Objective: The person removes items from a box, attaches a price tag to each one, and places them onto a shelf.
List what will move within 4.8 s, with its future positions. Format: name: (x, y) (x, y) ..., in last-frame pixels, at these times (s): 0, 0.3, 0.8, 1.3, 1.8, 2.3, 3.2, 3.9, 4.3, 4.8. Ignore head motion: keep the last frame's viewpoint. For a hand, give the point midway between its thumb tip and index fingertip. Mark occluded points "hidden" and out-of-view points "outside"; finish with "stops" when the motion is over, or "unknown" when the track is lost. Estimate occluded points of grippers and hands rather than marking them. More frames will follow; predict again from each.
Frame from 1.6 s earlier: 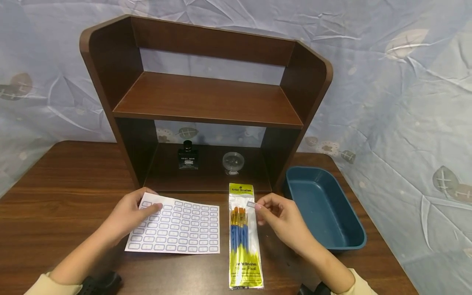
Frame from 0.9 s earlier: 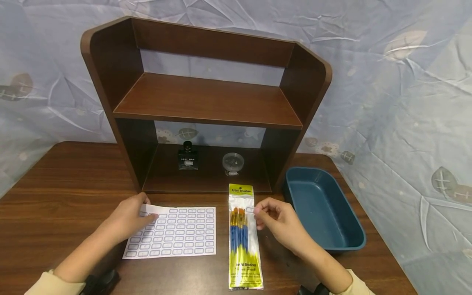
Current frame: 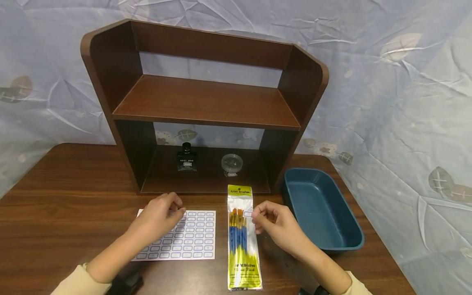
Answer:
small price tag sticker: (248, 214) (248, 216) (245, 219) (244, 220) (244, 222) stops
left hand: (183, 210) (203, 218) (219, 220) (223, 223) (226, 222) stops
right hand: (253, 217) (253, 218) (251, 221) (249, 223) (248, 225) (246, 225) stops

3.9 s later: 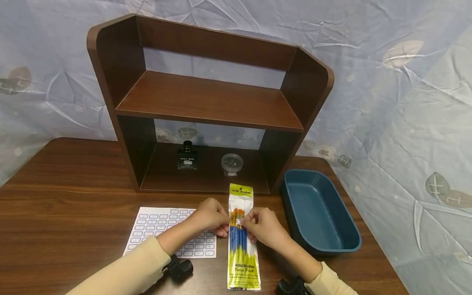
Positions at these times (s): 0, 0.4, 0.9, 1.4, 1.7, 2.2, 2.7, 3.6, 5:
small price tag sticker: (240, 221) (240, 222) (240, 222) (241, 222) (242, 222) (242, 220) (239, 214) (239, 213) (233, 127)
yellow pack of artist brushes: (243, 235) (243, 235) (243, 235) (243, 235) (244, 236) (244, 234) (240, 229) (240, 232) (233, 141)
left hand: (229, 222) (229, 223) (229, 223) (230, 222) (231, 221) (230, 219) (228, 214) (229, 214) (218, 132)
right hand: (242, 224) (242, 223) (244, 222) (247, 222) (247, 220) (250, 216) (245, 226) (248, 227) (247, 147)

